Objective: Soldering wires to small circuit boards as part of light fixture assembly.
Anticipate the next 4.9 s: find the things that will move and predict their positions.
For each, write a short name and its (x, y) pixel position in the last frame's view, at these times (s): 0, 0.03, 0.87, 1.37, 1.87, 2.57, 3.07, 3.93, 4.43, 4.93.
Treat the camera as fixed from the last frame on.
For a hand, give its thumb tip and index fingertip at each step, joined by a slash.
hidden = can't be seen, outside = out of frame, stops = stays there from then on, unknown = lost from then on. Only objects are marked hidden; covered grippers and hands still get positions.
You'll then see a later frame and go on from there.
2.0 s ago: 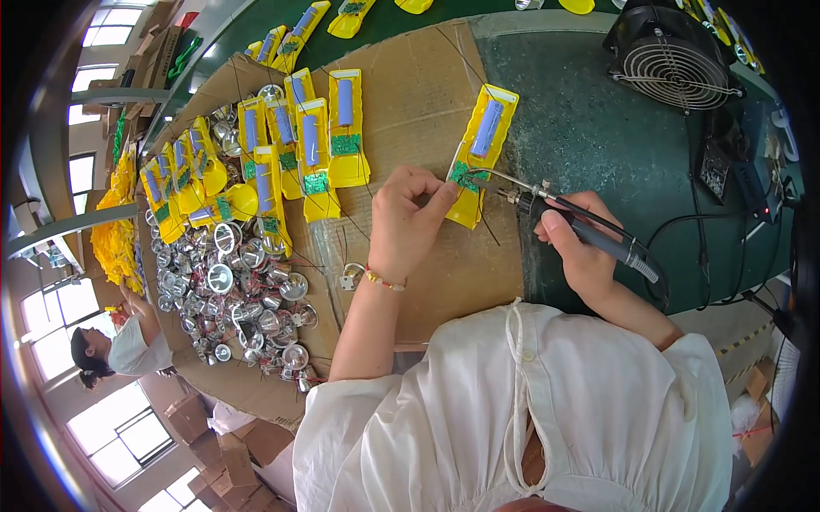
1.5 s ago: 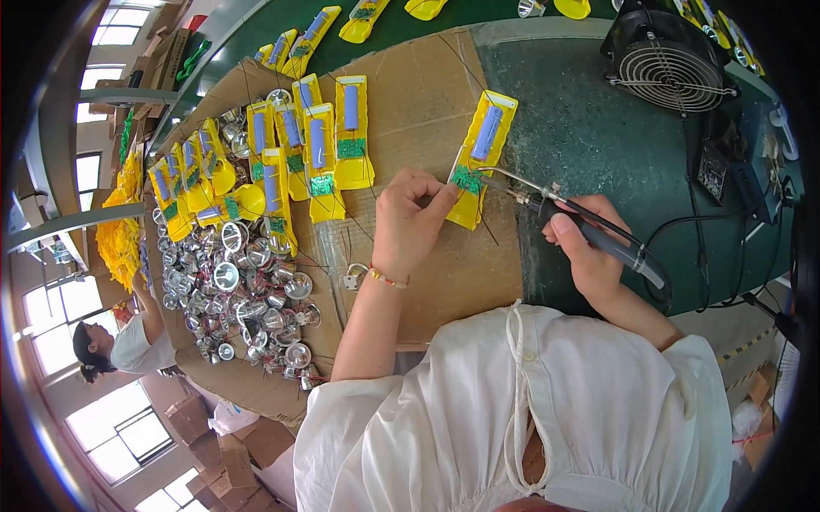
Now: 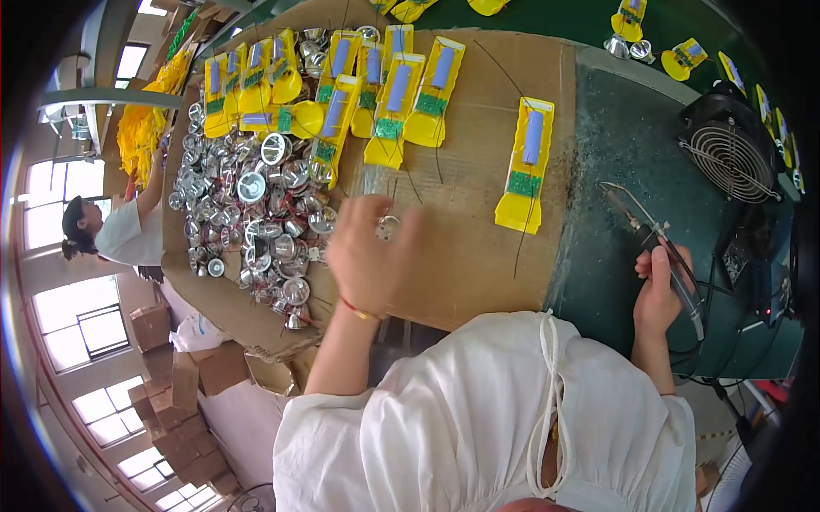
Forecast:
soldering iron with solder feeder: (666, 266) (665, 268) (611, 262) (609, 259) (615, 264) (616, 267) (621, 271) (650, 268) (655, 260) (639, 264)
yellow housing with battery and board: (527, 164) (527, 164) (527, 164) (527, 164) (527, 164) (527, 164) (527, 164) (605, 27) (633, 27) (633, 27)
yellow housing with battery and board: hidden hidden hidden hidden hidden hidden hidden outside (530, 72) (518, 167)
silver reflector cup with wires: (388, 228) (388, 228) (489, 244) (488, 243) (489, 243) (495, 242) (496, 245) (571, 71) (616, 45) (616, 45)
left hand: (418, 211)/(390, 203) (407, 209)/(382, 206) (501, 197)/(494, 203) (499, 198)/(492, 206) (500, 197)/(494, 206) (507, 202)/(499, 203) (508, 204)/(500, 205) (578, 40)/(564, 36) (543, 114)/(509, 84) (334, 213)/(332, 205)
right hand: (659, 245)/(658, 238) (658, 246)/(657, 238) (585, 244)/(593, 237) (582, 239)/(587, 231) (591, 243)/(598, 236) (591, 248)/(599, 243) (598, 249)/(604, 243) (632, 246)/(636, 245) (643, 242)/(644, 238) unknown

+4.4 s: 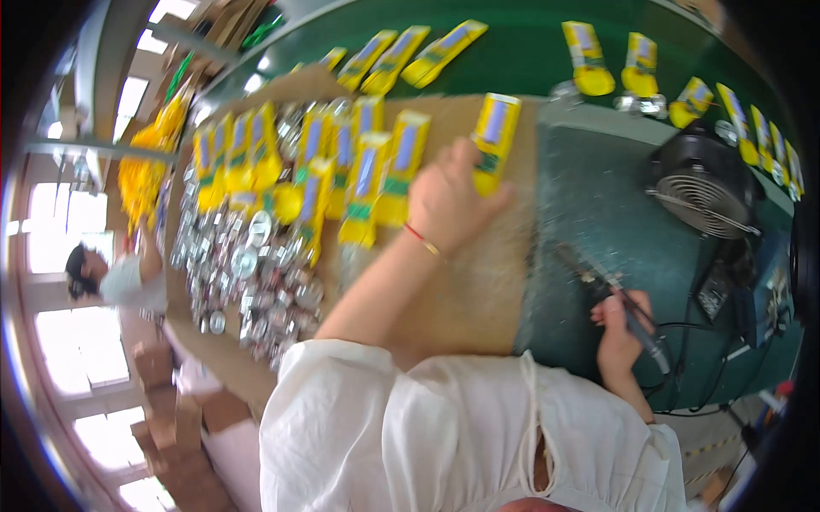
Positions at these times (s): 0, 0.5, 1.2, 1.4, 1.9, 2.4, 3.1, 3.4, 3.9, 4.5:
soldering iron with solder feeder: (624, 311) (605, 319) (572, 332) (568, 319) (580, 318) (576, 321) (588, 324) (593, 329) (587, 338) (584, 332)
yellow housing with battery and board: (493, 141) (482, 238) stops
left hand: (507, 182)/(474, 154) (321, 280)/(318, 274) (464, 277)/(458, 282) (470, 273)/(462, 277) (469, 273)/(462, 278) (468, 271)/(461, 277) (469, 269)/(461, 276) (464, 272)/(451, 269) (469, 288)/(466, 278) (476, 296)/(469, 290)

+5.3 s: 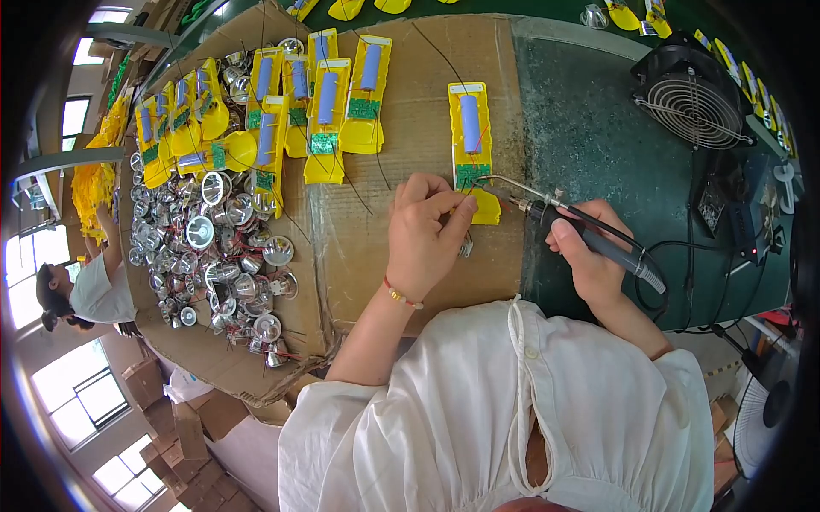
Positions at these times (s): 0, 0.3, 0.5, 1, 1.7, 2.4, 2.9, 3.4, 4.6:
soldering iron with solder feeder: (589, 237) (607, 240) (597, 239) (631, 234) (640, 222) (626, 233) (595, 267) (580, 255) (595, 263)
yellow housing with battery and board: (471, 152) (471, 152) (471, 152) (515, 98) outside outside outside hidden hidden
yellow housing with battery and board: hidden hidden hidden outside (475, 70) (472, 175) stops
silver reflector cup with wires: (465, 247) (463, 249) (463, 249) (507, 182) (571, 12) stops
left hand: (469, 203)/(467, 200) (467, 205)/(464, 202) (466, 205)/(464, 202) (476, 142)/(471, 143) (488, 128)/(472, 136) (257, 201)/(251, 201) (434, 223)/(434, 217) (454, 215)/(448, 225) (362, 233)/(321, 207)
right hand: (557, 223)/(562, 213) (578, 222)/(580, 213) (570, 224)/(574, 215) (610, 217)/(612, 213) (623, 204)/(621, 198) (611, 221)/(609, 211) (568, 252)/(574, 239) (546, 242)/(554, 234) (566, 243)/(569, 234)

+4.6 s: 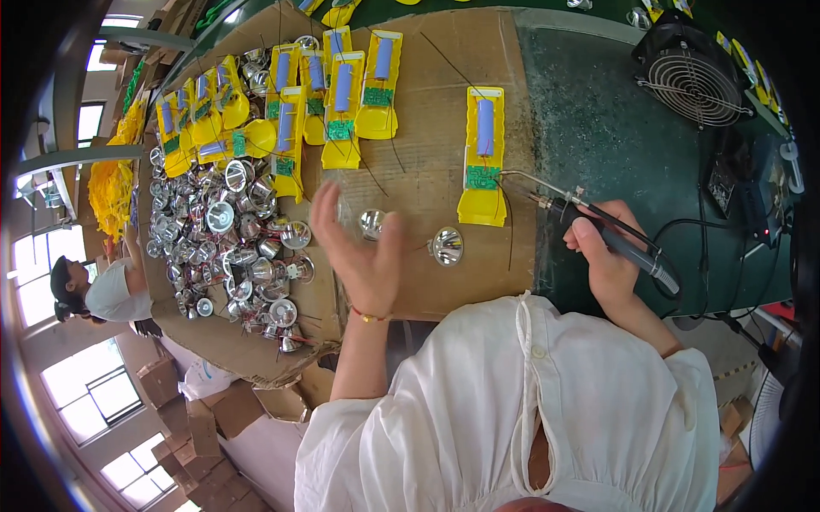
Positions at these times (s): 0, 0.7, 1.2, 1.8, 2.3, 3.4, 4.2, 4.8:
soldering iron with solder feeder: (609, 238) (608, 245) (616, 249) (613, 245) (605, 244) (615, 242) (594, 237) (591, 231)
silver reflector cup with wires: (446, 246) (427, 242) (381, 250) (401, 244) hidden (458, 255) (461, 245) (458, 260)
silver reflector cup with wires: (373, 225) (373, 225) (399, 189) (352, 200) stops
left hand: (378, 214)/(338, 188) (406, 232)/(400, 249) (364, 221)/(360, 212) (393, 216)/(389, 211) (474, 202)/(467, 203) (466, 207)/(451, 209) (455, 202)/(450, 200) (457, 208)/(454, 207)
right hand: (578, 219)/(581, 211) (577, 230)/(581, 219) (583, 230)/(588, 222) (579, 230)/(585, 220) (567, 226)/(574, 217) (586, 223)/(589, 215) (560, 223)/(567, 212) (554, 213)/(560, 205)

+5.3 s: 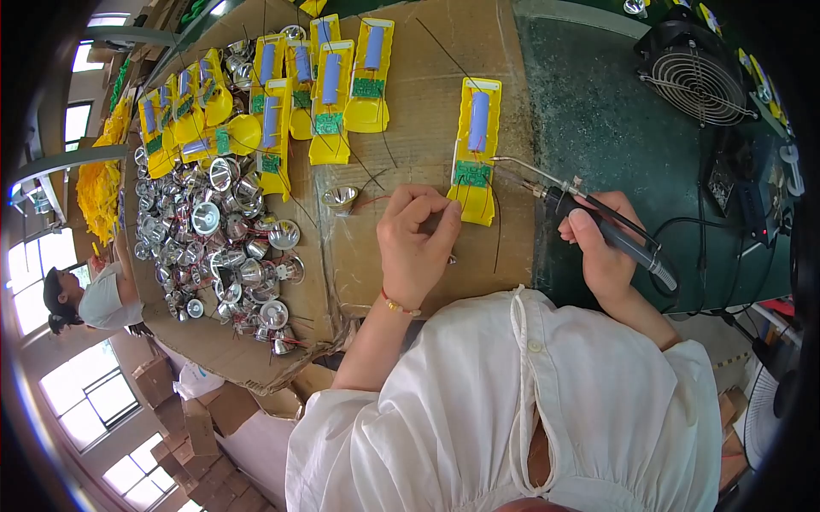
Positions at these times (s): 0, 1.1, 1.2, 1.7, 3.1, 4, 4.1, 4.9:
soldering iron with solder feeder: (605, 230) (644, 222) (644, 223) (652, 206) (617, 229) stops
yellow housing with battery and board: hidden outside outside (499, 146) stops
yellow housing with battery and board: hidden outside outside (420, 105) stops
silver reflector cup with wires: (451, 259) outside stops
left hand: (453, 206)/(449, 204) outside (499, 5)/(495, 8) (422, 198)/(401, 183) (483, 188)/(473, 194) (488, 185)/(476, 183) (485, 186)/(479, 185) (486, 194)/(478, 197)
right hand: (574, 212)/(577, 200) (621, 209)/(628, 205) (622, 208)/(629, 204) (638, 190)/(636, 184) (584, 212)/(589, 204) (595, 215)/(598, 209) unknown

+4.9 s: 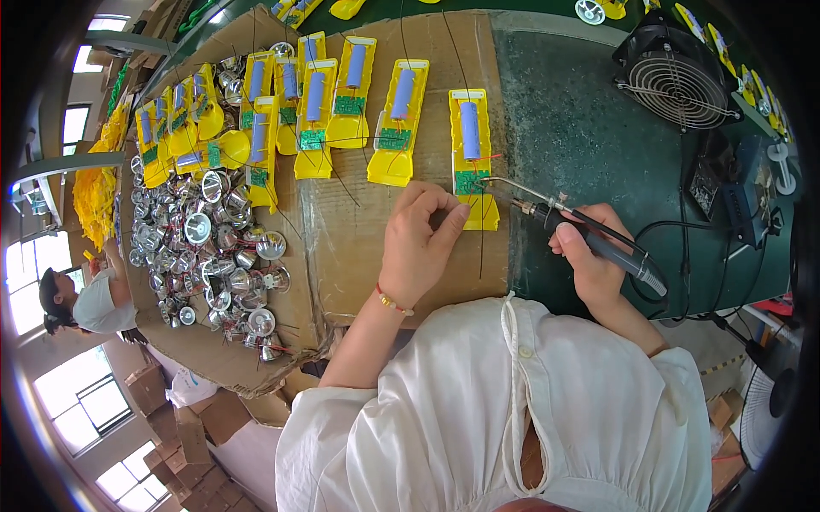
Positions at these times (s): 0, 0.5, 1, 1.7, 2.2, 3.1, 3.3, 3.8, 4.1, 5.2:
soldering iron with solder feeder: (593, 241) (597, 244) (594, 244) (604, 242) (593, 246) (591, 246) (603, 245) (624, 233) (620, 229) (624, 238)
yellow housing with battery and board: (473, 159) (473, 159) (473, 159) (473, 159) (473, 159) (473, 159) (473, 159) (532, 41) outside outside
yellow housing with battery and board: hidden hidden hidden hidden hidden hidden hidden outside outside (489, 174)
left hand: (462, 206)/(454, 208) (462, 209)/(454, 208) (462, 207)/(456, 208) (463, 217)/(456, 201) (460, 200)/(453, 203) (458, 193)/(452, 202) (457, 193)/(449, 200) (518, 68)/(499, 72) outside (302, 216)/(297, 214)
right hand: (560, 224)/(565, 217) (563, 224)/(569, 219) (561, 228)/(568, 221) (575, 225)/(577, 216) (561, 228)/(566, 220) (560, 231)/(569, 217) (573, 227)/(580, 215) (603, 215)/(607, 210) (596, 215)/(602, 210) (604, 223)/(605, 215)

